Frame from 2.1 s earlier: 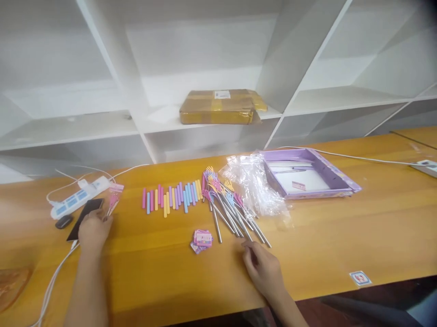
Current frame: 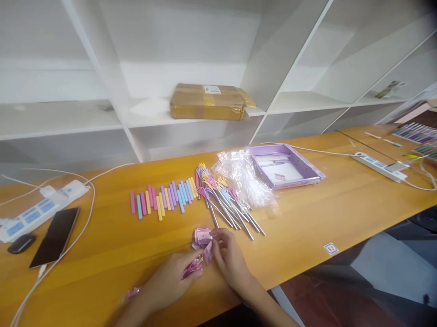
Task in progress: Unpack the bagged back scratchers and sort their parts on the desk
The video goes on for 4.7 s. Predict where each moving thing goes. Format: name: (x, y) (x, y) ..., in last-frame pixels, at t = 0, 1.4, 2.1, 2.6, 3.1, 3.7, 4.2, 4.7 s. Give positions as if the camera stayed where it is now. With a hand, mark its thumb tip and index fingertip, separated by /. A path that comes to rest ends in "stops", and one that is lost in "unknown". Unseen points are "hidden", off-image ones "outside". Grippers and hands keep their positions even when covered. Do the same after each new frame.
metal back scratcher shaft with pink claw: (191, 269) (146, 314) (153, 325) outside outside (210, 277) (201, 274) (196, 267)
pink handle grip: (132, 293) hidden hidden hidden hidden (182, 287) (178, 289) (176, 286)
clear plastic bag: (194, 265) (163, 295) (169, 306) outside (184, 318) (234, 274) (308, 182) (247, 169)
pink label card: (208, 249) (205, 238) (203, 237) (202, 235) (212, 240) stops
left hand: (201, 272)/(208, 250) (158, 307)/(162, 280) (165, 316)/(169, 286) outside/(180, 303) outside/(181, 287) (188, 282)/(189, 287) (187, 286)/(183, 293) (184, 281)/(181, 292)
right hand: (215, 243)/(213, 235) (206, 257)/(201, 225) (205, 251)/(197, 232) (211, 250)/(201, 235) (222, 265)/(211, 242) (288, 244)/(283, 243) (297, 175)/(295, 181) (249, 166)/(248, 161)

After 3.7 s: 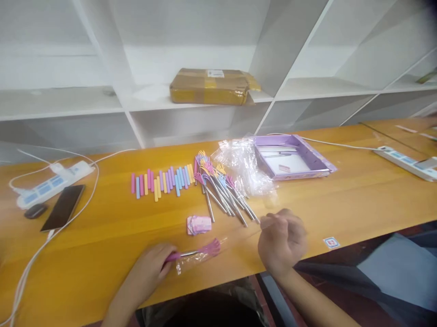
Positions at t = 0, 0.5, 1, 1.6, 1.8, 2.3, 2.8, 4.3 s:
metal back scratcher shaft with pink claw: (196, 253) (188, 252) (185, 248) (181, 243) (190, 250) (218, 293) (197, 297) (235, 196)
pink handle grip: (170, 259) (166, 260) (164, 257) (165, 252) (171, 259) (191, 283) (182, 286) (109, 248)
clear plastic bag: (215, 248) (303, 163) (245, 155) (238, 158) hidden hidden hidden hidden
left hand: (176, 255)/(177, 260) (174, 258)/(171, 264) (172, 254)/(169, 264) (169, 252)/(172, 255) (176, 258)/(178, 260) (193, 267)/(187, 284) (187, 269)/(177, 281) (119, 246)/(113, 247)
right hand: (273, 224)/(268, 223) (293, 158)/(291, 164) (248, 153)/(248, 148) (246, 178)/(236, 178) (215, 255)/(217, 248) (192, 275)/(204, 295) (189, 289)/(204, 303) (231, 188)/(234, 192)

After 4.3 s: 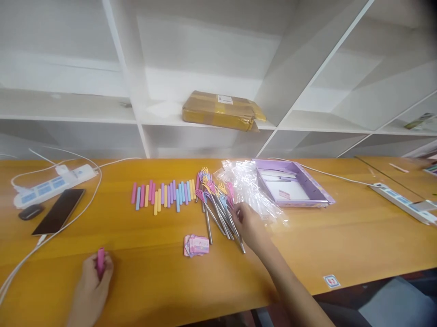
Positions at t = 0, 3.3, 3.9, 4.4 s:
pink handle grip: (100, 262) (126, 198) stops
pile of clear plastic bags: (250, 188) (250, 188) (238, 181) (236, 177)
left hand: (111, 261)/(104, 260) (115, 211)/(114, 205) (117, 213)/(117, 206) (116, 214)/(114, 208)

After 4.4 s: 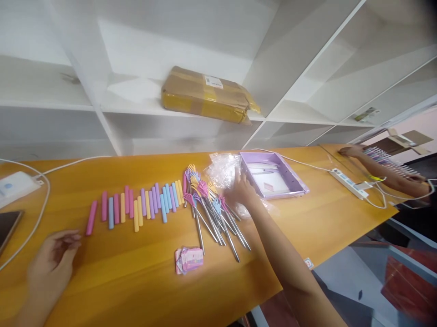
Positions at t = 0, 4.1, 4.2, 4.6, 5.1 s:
pile of clear plastic bags: (227, 177) (227, 175) (227, 174) (236, 187) (239, 191)
right hand: (226, 189)/(238, 168) (225, 187)/(225, 174) (225, 187)/(224, 174) (240, 176)/(238, 172) (234, 226)/(232, 228)

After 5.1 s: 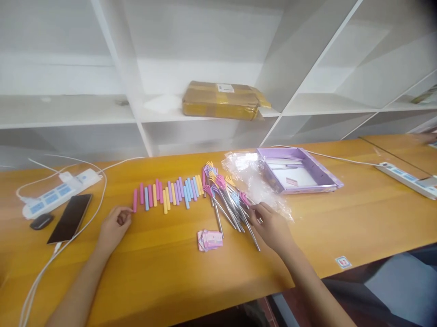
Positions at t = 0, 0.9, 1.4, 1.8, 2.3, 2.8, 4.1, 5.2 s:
metal back scratcher shaft with pink claw: (250, 211) (242, 186) (226, 199) (221, 202) (220, 204) (222, 214) (219, 212) (211, 213)
pink handle grip: (135, 201) (124, 207) (170, 213) (171, 212) (172, 212) (184, 228) (180, 225) (174, 223)
left hand: (132, 214)/(132, 212) (125, 214)/(126, 218) (167, 217)/(171, 212) (167, 218)/(173, 216) (169, 220)/(169, 225) (176, 231)/(181, 234) (175, 229)/(178, 230) (170, 223)/(172, 223)
right hand: (250, 211)/(249, 213) (241, 195)/(244, 198) (232, 193)/(223, 201) (224, 203)/(223, 206) (231, 202)/(223, 207) (234, 208)/(222, 213) (229, 209)/(222, 213) (236, 200)/(231, 203)

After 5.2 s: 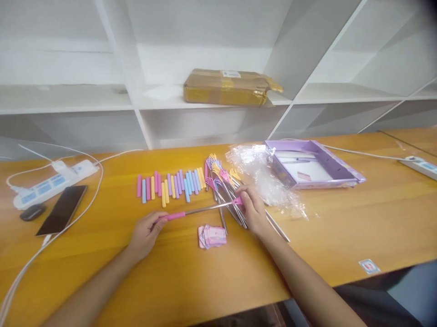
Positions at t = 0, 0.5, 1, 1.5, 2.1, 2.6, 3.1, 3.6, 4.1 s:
metal back scratcher shaft with pink claw: (213, 207) (218, 173) (223, 174) (214, 180) (224, 185) (219, 191) (217, 195) (214, 198) (213, 188)
pink handle grip: (172, 217) (159, 178) (156, 189) (151, 191) (169, 196) (176, 198) (180, 201) (180, 203) (177, 197)
left hand: (166, 215)/(169, 217) (150, 178)/(155, 179) (148, 197)/(157, 184) (143, 195)/(152, 186) (164, 198)/(172, 193) (171, 201)/(183, 196) (177, 204)/(183, 197) (180, 205)/(186, 198) (178, 200)/(185, 195)
right hand: (241, 191)/(235, 195) (253, 158)/(249, 165) (260, 152)/(254, 155) (253, 163)/(246, 167) (261, 169)/(251, 174) (247, 176)/(236, 187) (242, 183)/(232, 196) (237, 186)/(228, 199) (231, 174)/(223, 180)

